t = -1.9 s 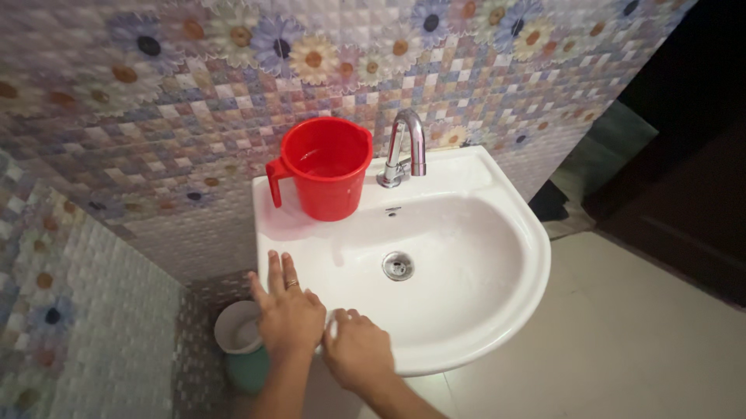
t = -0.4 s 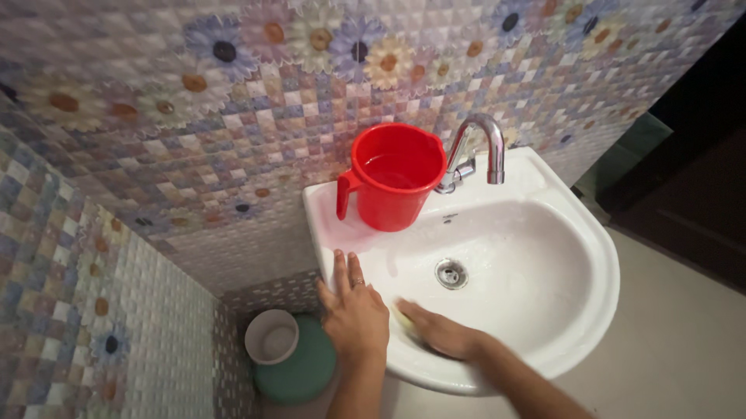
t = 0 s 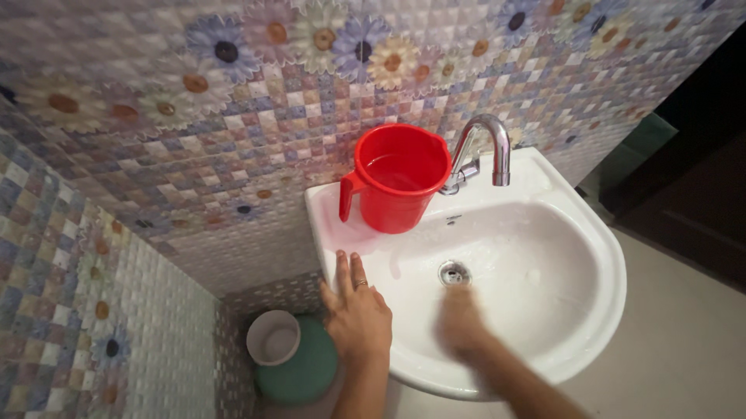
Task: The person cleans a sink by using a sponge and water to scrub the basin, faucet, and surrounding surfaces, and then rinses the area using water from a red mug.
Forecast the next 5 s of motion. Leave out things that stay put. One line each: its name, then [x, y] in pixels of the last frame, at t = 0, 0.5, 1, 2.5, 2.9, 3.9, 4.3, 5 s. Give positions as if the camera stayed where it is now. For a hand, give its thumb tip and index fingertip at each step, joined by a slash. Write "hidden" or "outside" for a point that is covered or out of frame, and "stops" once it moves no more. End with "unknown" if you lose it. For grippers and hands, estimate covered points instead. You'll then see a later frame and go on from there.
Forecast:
yellow and green sponge: [469, 302] [546, 278] hidden [521, 321] hidden hidden [561, 302] [532, 180]
left hand: [373, 291]/[352, 255] [373, 291]/[351, 255] [371, 287]/[348, 254] [370, 288]/[350, 255] [371, 289]/[350, 254] [469, 341]/[448, 335] [482, 333]/[452, 313] [492, 247]/[489, 215]
right hand: [435, 309]/[437, 287] [513, 306]/[512, 276] [469, 328]/[459, 299] [515, 333]/[519, 327] [397, 340]/[406, 348] [572, 292]/[561, 284] [579, 306]/[565, 293] [534, 195]/[533, 174]

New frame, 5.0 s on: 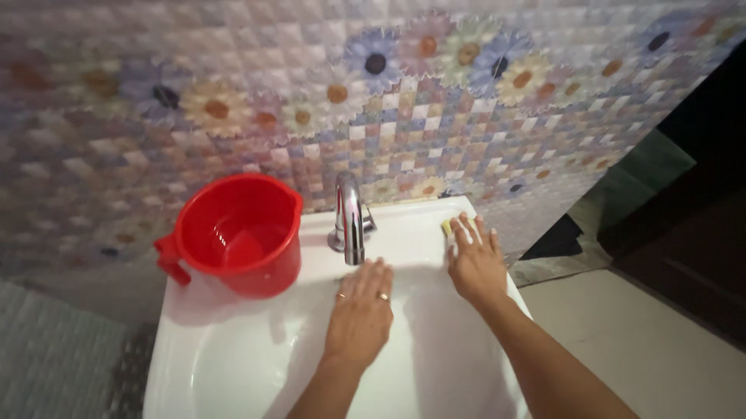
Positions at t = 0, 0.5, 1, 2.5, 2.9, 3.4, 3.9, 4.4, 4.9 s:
yellow and green sponge: [452, 229] [434, 237] [444, 221] [384, 224] [416, 210] [440, 217] [404, 233] [442, 190] [423, 200]
left hand: [383, 309]/[385, 271] [343, 238]/[327, 211] [342, 226]/[339, 225] [342, 214]/[339, 220] [339, 211]/[336, 221] [339, 211]/[336, 219] [339, 211]/[335, 223] [343, 213]/[340, 224] [346, 216]/[338, 224]
right hand: [452, 247]/[455, 222] [436, 256]/[439, 237] [430, 241]/[444, 220] [376, 261]/[372, 235] [410, 233]/[413, 215] [437, 239]/[442, 216] [412, 253]/[407, 233] [435, 210]/[439, 191] [421, 224]/[420, 203]

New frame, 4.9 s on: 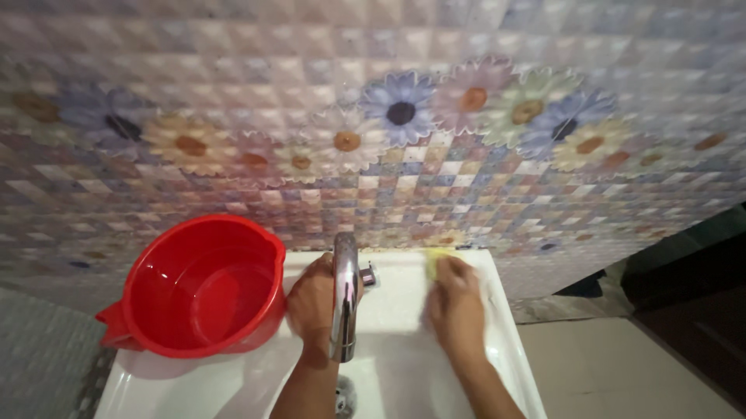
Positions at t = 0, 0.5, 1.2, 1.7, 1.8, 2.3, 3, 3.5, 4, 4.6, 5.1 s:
yellow and green sponge: [441, 260] [398, 265] [396, 281] [400, 284] [393, 311] [394, 297] [440, 316] [397, 310] [404, 296] [396, 298] [400, 280]
right hand: [435, 289]/[437, 262] [415, 291]/[405, 261] [411, 310]/[401, 280] [390, 321]/[401, 287] [391, 349]/[392, 314] [387, 328]/[390, 296] [432, 346]/[436, 314] [402, 350]/[403, 315] [404, 330]/[408, 296] [387, 335]/[384, 304] [396, 311]/[403, 280]

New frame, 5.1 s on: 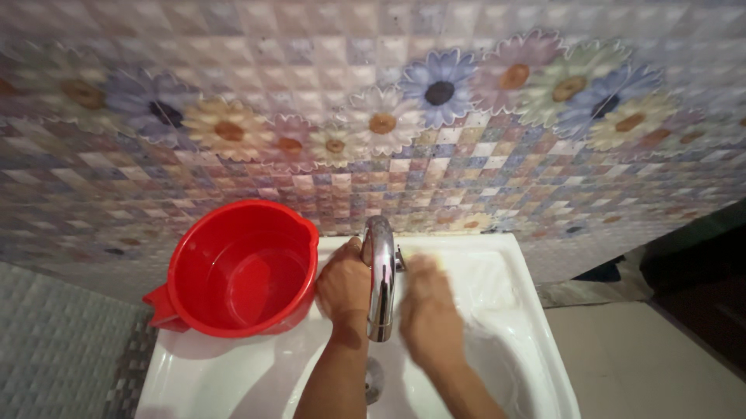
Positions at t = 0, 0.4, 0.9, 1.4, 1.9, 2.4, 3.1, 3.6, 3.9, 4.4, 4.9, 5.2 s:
yellow and green sponge: [425, 262] [488, 267] [487, 283] [470, 284] [414, 291] [413, 282] [460, 302] [457, 280] [482, 259] [497, 279] outside outside
left hand: [366, 241]/[359, 255] [368, 243]/[360, 256] [366, 241]/[358, 258] [365, 241]/[358, 259] [364, 239]/[357, 254] [366, 238]/[359, 254] [366, 243]/[359, 257] [365, 243]/[358, 256] [362, 245]/[357, 255] [364, 243]/[356, 255] [385, 293]/[353, 259] outside/[381, 381]
right hand: [422, 292]/[428, 262] [471, 293]/[482, 264] [476, 309]/[479, 279] [457, 314]/[456, 281] [421, 325]/[420, 290] [394, 318]/[401, 282] [442, 332]/[450, 298] [436, 307]/[453, 274] [460, 280]/[487, 253] [486, 306]/[503, 273] outside outside

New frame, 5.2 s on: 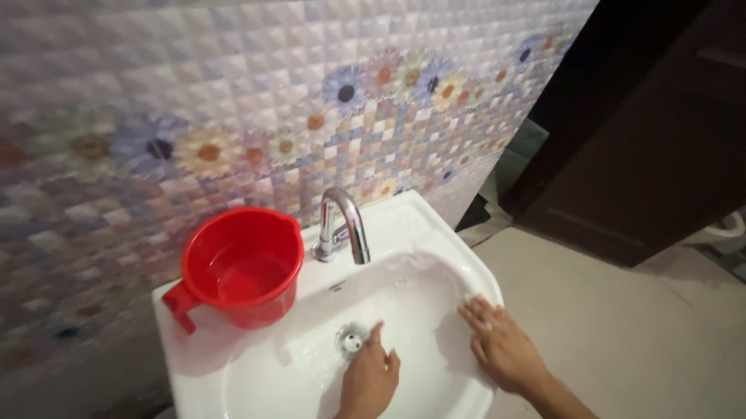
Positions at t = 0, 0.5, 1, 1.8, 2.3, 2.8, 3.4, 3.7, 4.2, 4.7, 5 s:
yellow and green sponge: [472, 305] hidden hidden [307, 342] [316, 335] [445, 312] [427, 297] [400, 314] [352, 346] [359, 343] [358, 358]
left hand: [390, 351]/[374, 322] [328, 413]/[324, 416] outside [287, 381]/[291, 363] [303, 383]/[304, 348] [322, 397]/[312, 361] [330, 377]/[322, 344] [329, 361]/[319, 325] [329, 367]/[319, 335] stops
right hand: [475, 343]/[462, 311] outside outside [300, 358]/[307, 341] [308, 361]/[318, 335] [416, 343]/[417, 313] [425, 330]/[416, 301] [317, 388]/[321, 344] [356, 377]/[354, 346] [366, 366]/[350, 340] [360, 387]/[368, 354]

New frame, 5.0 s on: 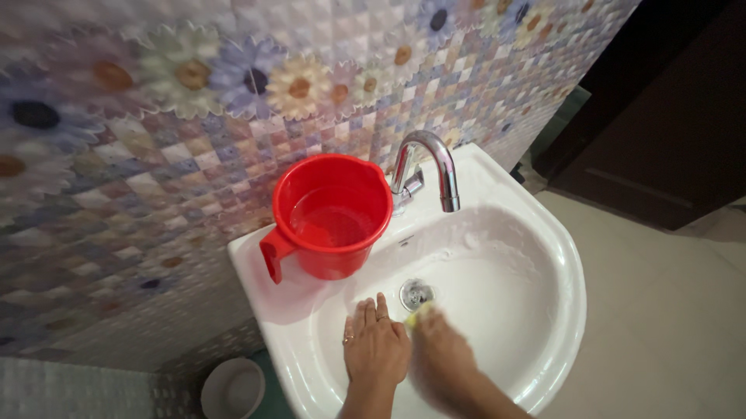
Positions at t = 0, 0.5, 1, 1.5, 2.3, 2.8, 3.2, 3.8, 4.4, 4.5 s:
yellow and green sponge: [421, 314] [434, 295] [470, 273] [420, 298] [480, 260] [485, 282] [412, 332] [413, 333] [414, 334] [428, 334]
left hand: [393, 323]/[376, 296] [394, 322]/[380, 296] [400, 315]/[384, 291] [400, 315]/[384, 291] [398, 311]/[381, 289] [403, 316]/[386, 293] [398, 316]/[379, 296] [400, 320]/[380, 298] [428, 303]/[426, 269] [422, 275]/[413, 236]
right hand: [426, 342]/[430, 311] [435, 307]/[431, 304] [477, 313]/[464, 263] [429, 317]/[419, 296] [482, 288]/[475, 255] [482, 305]/[475, 286] [421, 361]/[405, 337] [422, 370]/[404, 351] [426, 349]/[413, 332] [434, 339]/[424, 326]

